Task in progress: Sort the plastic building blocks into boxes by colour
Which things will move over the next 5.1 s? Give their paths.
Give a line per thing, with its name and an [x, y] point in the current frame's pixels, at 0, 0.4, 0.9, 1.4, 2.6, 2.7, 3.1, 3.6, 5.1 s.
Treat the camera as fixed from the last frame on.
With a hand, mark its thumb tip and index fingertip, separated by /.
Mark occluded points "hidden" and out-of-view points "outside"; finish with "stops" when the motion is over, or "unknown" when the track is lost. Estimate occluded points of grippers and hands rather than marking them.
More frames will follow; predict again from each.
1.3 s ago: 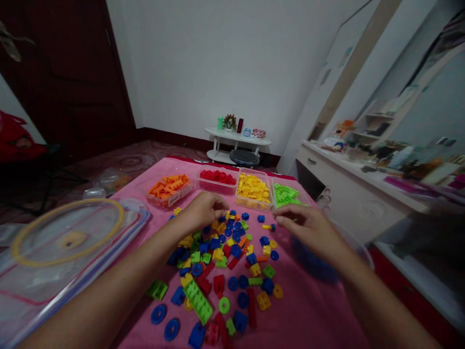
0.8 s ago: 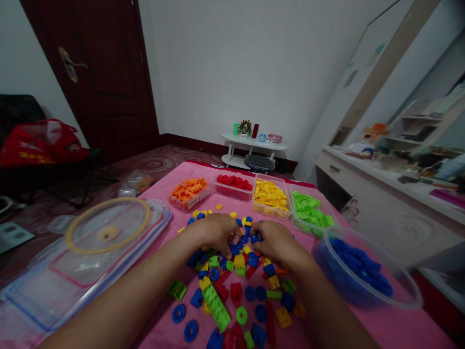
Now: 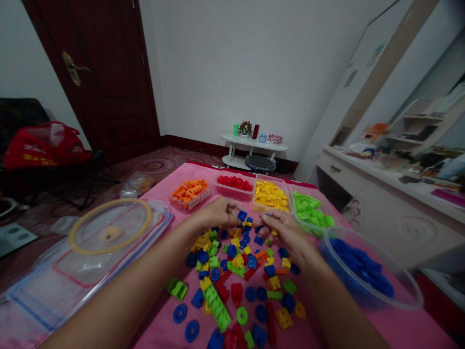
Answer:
first handful of blue blocks: [243, 216] [245, 217] [248, 218] [252, 220] hidden hidden hidden hidden hidden
left hand: [240, 224]/[245, 217] [240, 210]/[242, 206] [231, 258]/[228, 245] [260, 213]/[259, 202] [230, 189]/[233, 190] [228, 189]/[230, 190] [203, 214]/[209, 213] unknown
right hand: [262, 217]/[262, 218] [264, 219]/[260, 215] [250, 269]/[252, 255] [263, 210]/[250, 216] [323, 232]/[323, 228] [317, 230]/[315, 225] [229, 237]/[217, 228] [226, 237]/[218, 229] [259, 228]/[262, 225]

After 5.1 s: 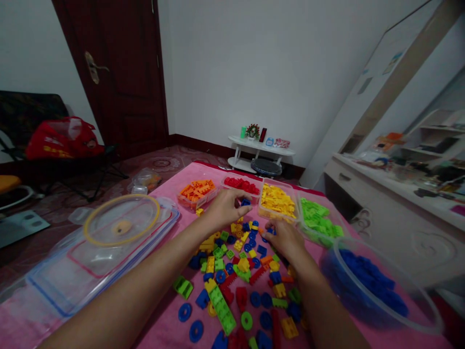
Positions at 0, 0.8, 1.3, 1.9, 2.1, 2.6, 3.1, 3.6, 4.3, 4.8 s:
second handful of blue blocks: [244, 203] [263, 219] [290, 220] hidden hidden hidden hidden hidden hidden hidden
third handful of blue blocks: hidden hidden hidden hidden hidden hidden [286, 227] [275, 220] [274, 232] [296, 221]
left hand: [250, 207]/[254, 202] [266, 211]/[272, 201] [271, 223]/[278, 208] [262, 233]/[267, 230] [263, 247]/[272, 244] [254, 231]/[263, 227] [249, 236]/[259, 234] [255, 247]/[258, 242] [280, 237]/[289, 228] [275, 232]/[275, 199]
right hand: [265, 232]/[268, 229] [269, 206]/[262, 214] [299, 199]/[294, 203] [358, 237]/[358, 246] [316, 242]/[309, 242] [290, 228]/[283, 224] [284, 229]/[277, 227] [281, 219]/[281, 214] [281, 212]/[268, 218] [296, 208]/[296, 213]

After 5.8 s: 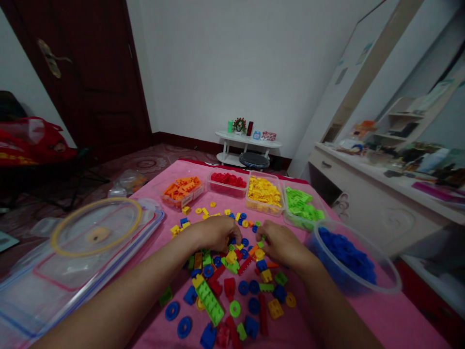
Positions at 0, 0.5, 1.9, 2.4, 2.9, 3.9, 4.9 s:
left hand: [224, 250]/[241, 245] [228, 244]/[238, 245] [239, 204]/[244, 202] [217, 234]/[223, 230] [210, 251]/[218, 245] [225, 177]/[223, 180] [209, 174]/[207, 176]
right hand: [267, 245]/[259, 240] [257, 223]/[257, 219] [326, 175]/[308, 181] [264, 220]/[259, 215] [261, 223]/[254, 212] [216, 230]/[217, 232] [220, 235]/[219, 235]

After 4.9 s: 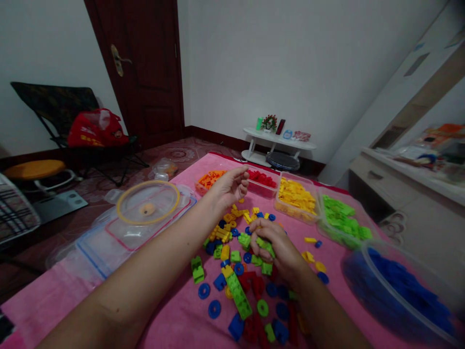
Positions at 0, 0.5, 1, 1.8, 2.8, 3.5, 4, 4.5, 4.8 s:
long green brick: [239, 296] [239, 296] [239, 296] [239, 296] [294, 249] hidden hidden hidden hidden
few small green blocks: [265, 246] [241, 247] [242, 241] [244, 231] [316, 236] hidden hidden hidden hidden
left hand: [248, 169]/[245, 171] [248, 170]/[245, 171] [244, 166]/[242, 168] [243, 166]/[241, 168] [251, 175]/[249, 176] [253, 181]/[252, 181] [255, 181]/[253, 181] [260, 189]/[256, 191] [266, 201]/[266, 201]
right hand: [254, 232]/[252, 231] [238, 247]/[237, 252] [223, 240]/[223, 230] [233, 228]/[232, 230] [301, 236]/[298, 244] [331, 206]/[324, 197] [343, 208]/[337, 201] [289, 228]/[292, 229] [286, 229]/[286, 228]

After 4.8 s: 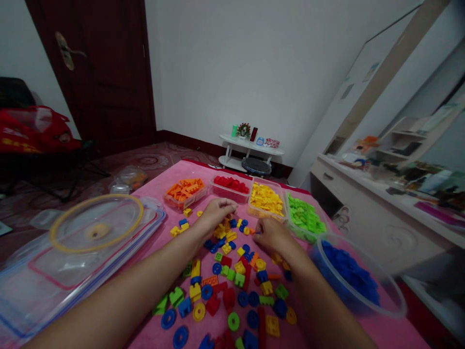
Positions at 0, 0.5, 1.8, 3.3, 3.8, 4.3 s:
handful of blue blocks and wheels: hidden hidden [229, 228] [237, 231] [327, 224] hidden
left hand: [237, 208]/[237, 207] [232, 228]/[241, 225] [241, 213]/[245, 217] [247, 216]/[249, 222] [330, 201]/[344, 217] unknown
right hand: [257, 233]/[258, 231] [248, 223]/[249, 221] [272, 219]/[269, 216] [257, 226]/[254, 227] unknown

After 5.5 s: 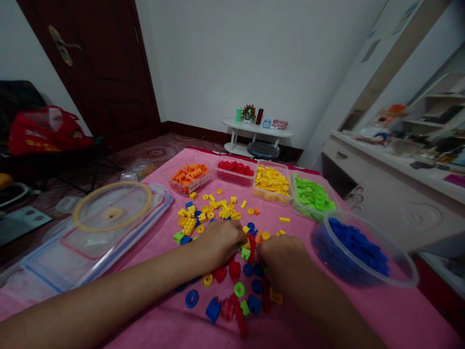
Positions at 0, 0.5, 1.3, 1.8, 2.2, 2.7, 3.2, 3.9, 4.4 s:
handful of green blocks: hidden hidden [251, 236] [250, 230] [251, 237] [321, 178] hidden hidden hidden
small green square block: [274, 275] [274, 275] [274, 275] [274, 275] [274, 275] [274, 275] [274, 275] [278, 256] [262, 219]
left hand: [238, 246]/[242, 247] [232, 228]/[240, 227] [227, 224]/[234, 223] [223, 227]/[227, 226] [248, 228]/[259, 222] [243, 223]/[253, 222] [236, 219]/[246, 217] outside/[267, 318] [252, 262]/[252, 256]
right hand: [272, 261]/[267, 261] [265, 242]/[263, 243] [240, 241]/[240, 239] [240, 233]/[243, 235] [253, 210]/[247, 220] [319, 164]/[316, 169] [326, 152]/[318, 159] [284, 262]/[274, 256] [259, 222]/[255, 215]

